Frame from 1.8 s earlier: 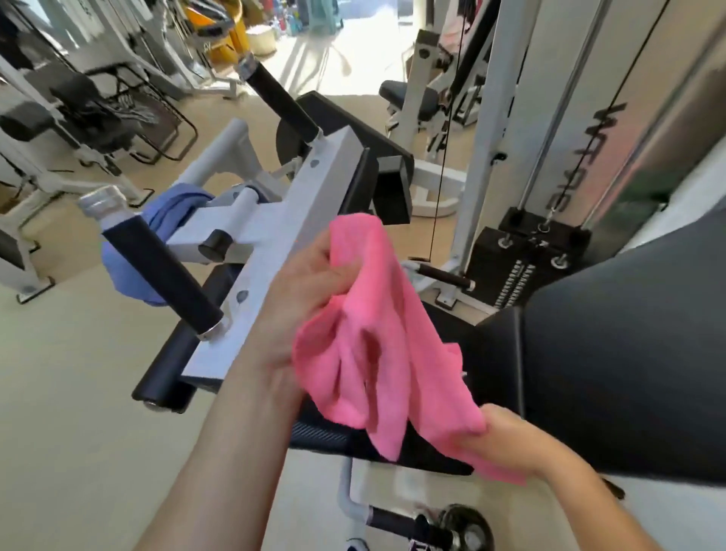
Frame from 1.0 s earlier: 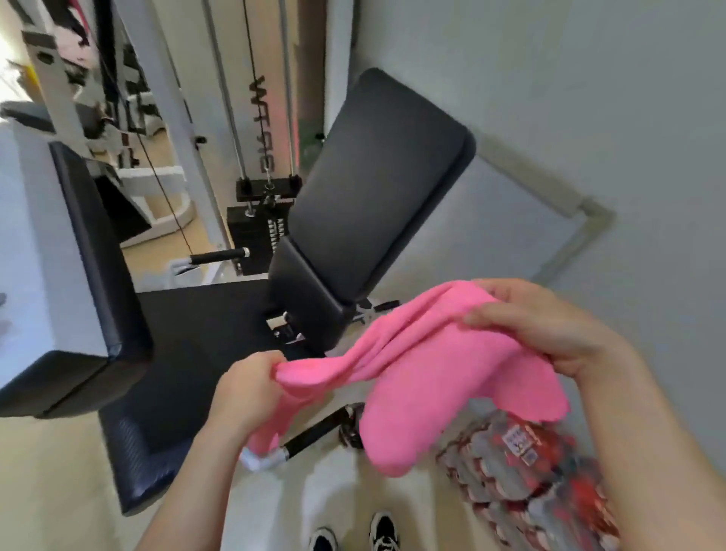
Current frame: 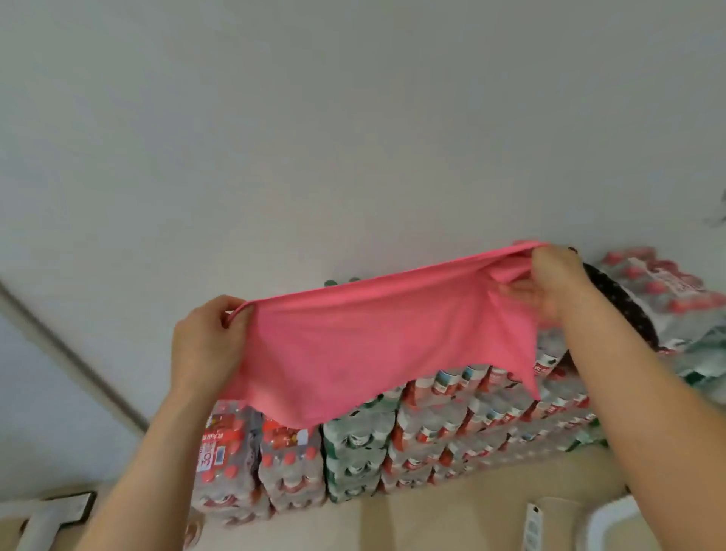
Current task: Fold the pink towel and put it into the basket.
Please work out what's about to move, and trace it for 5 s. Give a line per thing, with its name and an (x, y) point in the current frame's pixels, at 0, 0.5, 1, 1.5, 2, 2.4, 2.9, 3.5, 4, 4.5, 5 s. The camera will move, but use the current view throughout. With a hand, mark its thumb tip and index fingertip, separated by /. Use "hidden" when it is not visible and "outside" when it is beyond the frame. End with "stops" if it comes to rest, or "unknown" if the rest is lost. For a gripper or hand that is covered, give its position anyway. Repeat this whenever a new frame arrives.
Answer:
pink towel: (380, 335) (426, 196) (416, 283) (445, 278) (473, 282) (452, 300) (457, 298) (465, 294) (456, 273) (430, 278) (408, 311)
left hand: (245, 305)/(251, 307) (301, 218)/(315, 203) (415, 298)/(423, 294) (481, 298)/(485, 289) (515, 326)/(520, 326) (577, 310)/(564, 308) (572, 314)/(573, 310) (520, 291)/(528, 288) (340, 320)/(327, 323) (324, 316)/(324, 332) (323, 349)/(326, 354)
right hand: (523, 262)/(505, 251) (544, 188)/(544, 164) (524, 308)/(515, 300) (554, 292)/(546, 285) (549, 286)/(552, 293) (507, 262)/(511, 266) (525, 259)/(532, 254) (499, 263)/(493, 262) (398, 289)/(388, 286) (374, 339)/(370, 338) (321, 279)/(302, 293)

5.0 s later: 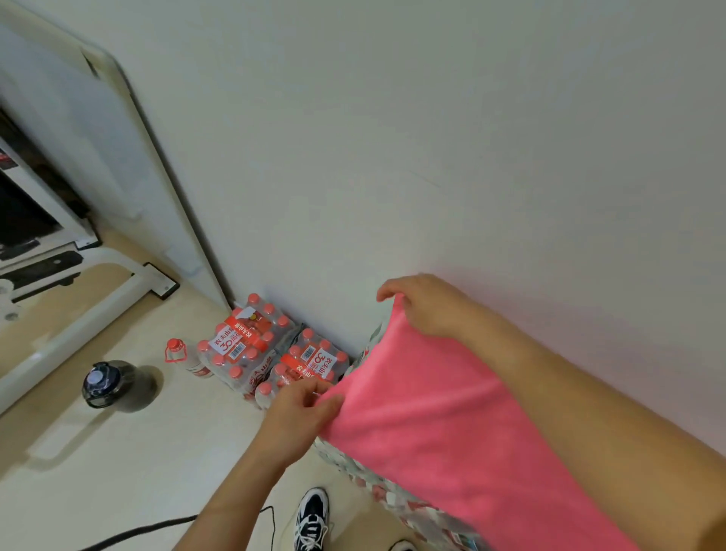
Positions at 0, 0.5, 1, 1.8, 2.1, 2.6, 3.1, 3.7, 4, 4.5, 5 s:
pink towel: (488, 454) (482, 443) (479, 454) (656, 516) outside outside outside outside outside outside outside
left hand: (341, 394)/(339, 405) (333, 392)/(335, 399) (347, 382)/(343, 392) outside outside (568, 531)/(580, 494) (569, 542)/(550, 514) (586, 433)/(578, 447) (583, 408)/(577, 407) (563, 387)/(579, 384) (575, 398)/(580, 397)
right hand: (411, 300)/(377, 298) (404, 286)/(399, 294) (402, 277)/(419, 293) (705, 421)/(704, 381) outside outside outside outside outside outside outside

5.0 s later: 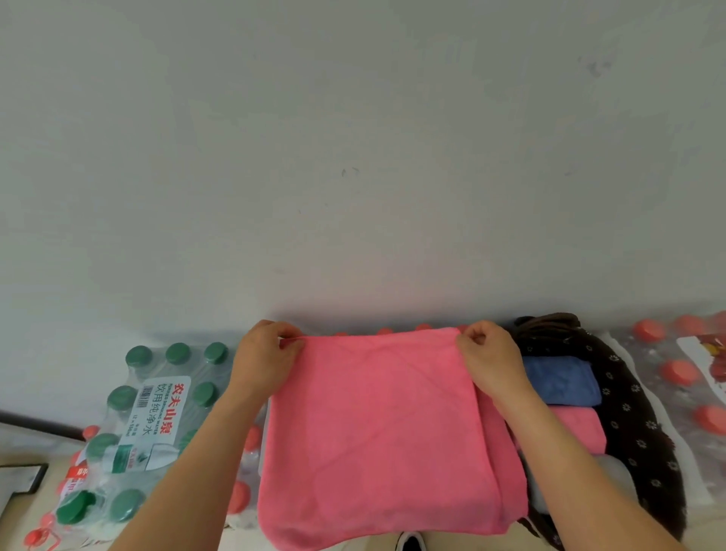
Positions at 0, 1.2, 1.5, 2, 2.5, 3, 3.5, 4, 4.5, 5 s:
pink towel: (386, 434) (413, 430) (417, 435) (432, 441) (422, 440) (408, 440) (407, 436) (409, 439) (382, 425) (240, 357)
left hand: (297, 341)/(304, 337) (451, 319)/(451, 324) (472, 333)/(468, 335) (480, 328)/(467, 325) (459, 337)/(457, 327) (344, 357)/(348, 346) (314, 341)/(304, 352) (316, 351)/(297, 357) (227, 328)/(229, 320) (16, 364)/outside
right hand: (459, 336)/(459, 342) (457, 368)/(475, 390) (473, 379)/(471, 358) (505, 459)/(486, 447) (498, 356)/(495, 344) (472, 338)/(462, 332) (470, 339)/(477, 332) (481, 339)/(478, 332) (462, 278)/(471, 274) (448, 282)/(444, 287)

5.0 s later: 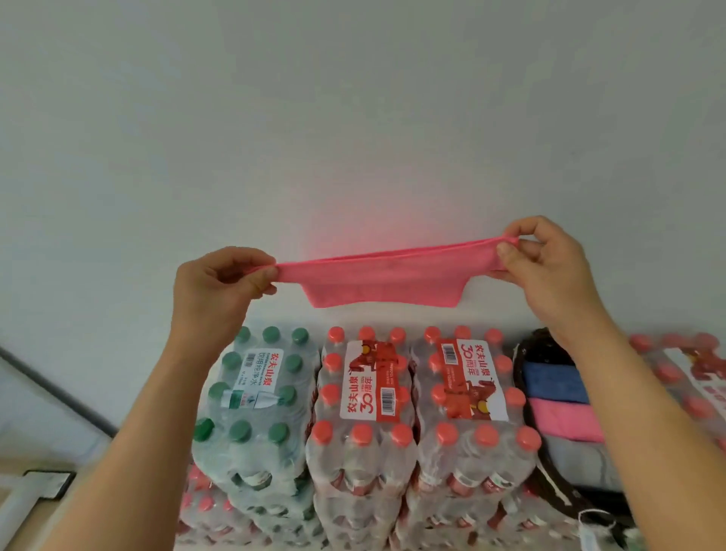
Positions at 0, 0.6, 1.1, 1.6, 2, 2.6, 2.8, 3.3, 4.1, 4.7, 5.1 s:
pink towel: (391, 276) (376, 408) (378, 405) (375, 408) (380, 419) (379, 395) (377, 396) (376, 394) (380, 392) (380, 395) (384, 384)
left hand: (274, 271)/(273, 261) (277, 493)/(287, 486) (288, 479)/(299, 470) (289, 433)/(300, 426) (296, 405)/(306, 408) (299, 355)/(305, 360) (299, 357)/(304, 364) (297, 357)/(303, 364) (338, 357)/(336, 355) (342, 348)/(348, 346) (333, 365)/(334, 362)
right hand: (501, 248)/(501, 243) (473, 482)/(472, 486) (471, 495)/(466, 493) (490, 453)/(489, 450) (483, 415)/(480, 415) (455, 350)/(451, 351) (453, 351)/(447, 350) (445, 346)/(446, 349) (429, 351)/(426, 350) (414, 358)/(411, 352) (426, 351)/(424, 338)

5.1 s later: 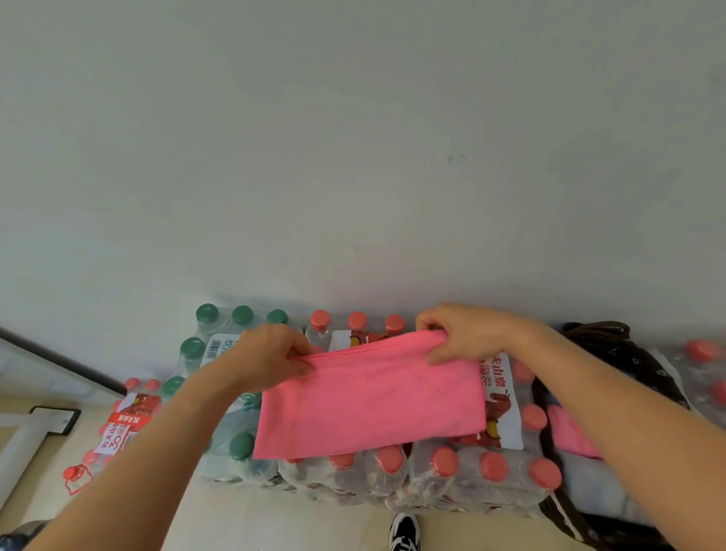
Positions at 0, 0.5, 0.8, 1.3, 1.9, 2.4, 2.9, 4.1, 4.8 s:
pink towel: (372, 398) (408, 354) (407, 389) (407, 391) (403, 390) (406, 391) (410, 389) (471, 384) (490, 415)
left hand: (311, 368)/(313, 361) (307, 388)/(324, 384) (304, 432)/(333, 433) (320, 336)/(323, 330) (326, 336)/(318, 329) (341, 370)/(326, 381) (344, 382)/(345, 358) (444, 471)/(463, 395) (487, 419)/(490, 384)
right hand: (427, 359)/(427, 345) (526, 398)/(508, 385) (523, 450)/(509, 433) (500, 360)/(496, 350) (481, 381)/(491, 342) (480, 378)/(489, 339) (379, 398)/(395, 363) (505, 373)/(502, 351) (502, 375)/(488, 347)

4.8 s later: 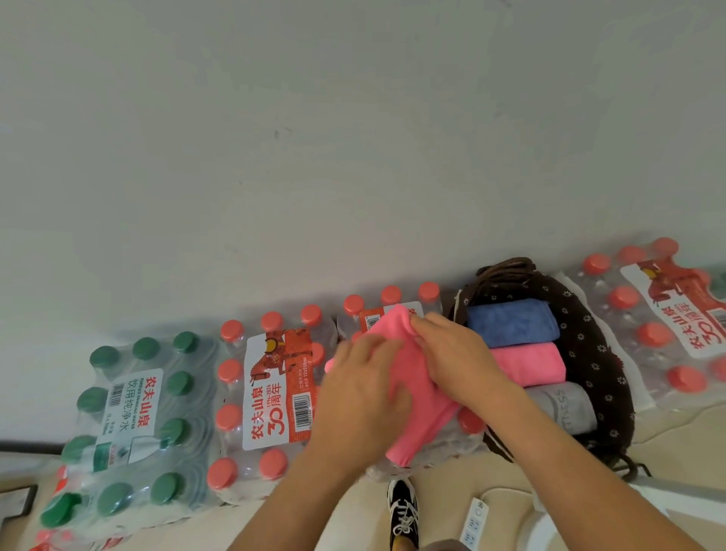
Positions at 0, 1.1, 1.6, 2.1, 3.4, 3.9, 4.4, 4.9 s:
pink towel: (411, 381) (408, 425) (410, 424) (404, 413) (397, 358) (403, 367) (404, 360) (406, 355)
left hand: (399, 389)/(402, 351) (391, 353)/(396, 342) (387, 364)/(388, 349) (385, 363)/(394, 349) (394, 411)/(389, 368) (384, 410)/(384, 386) (369, 342)/(366, 349) (370, 332)/(363, 347)
right hand: (420, 337)/(404, 313) (417, 369)/(416, 361) (424, 379)/(423, 340) (427, 384)/(423, 363) (433, 395)/(417, 377) (437, 380)/(428, 380) (424, 352)/(424, 344) (424, 339)/(431, 328)

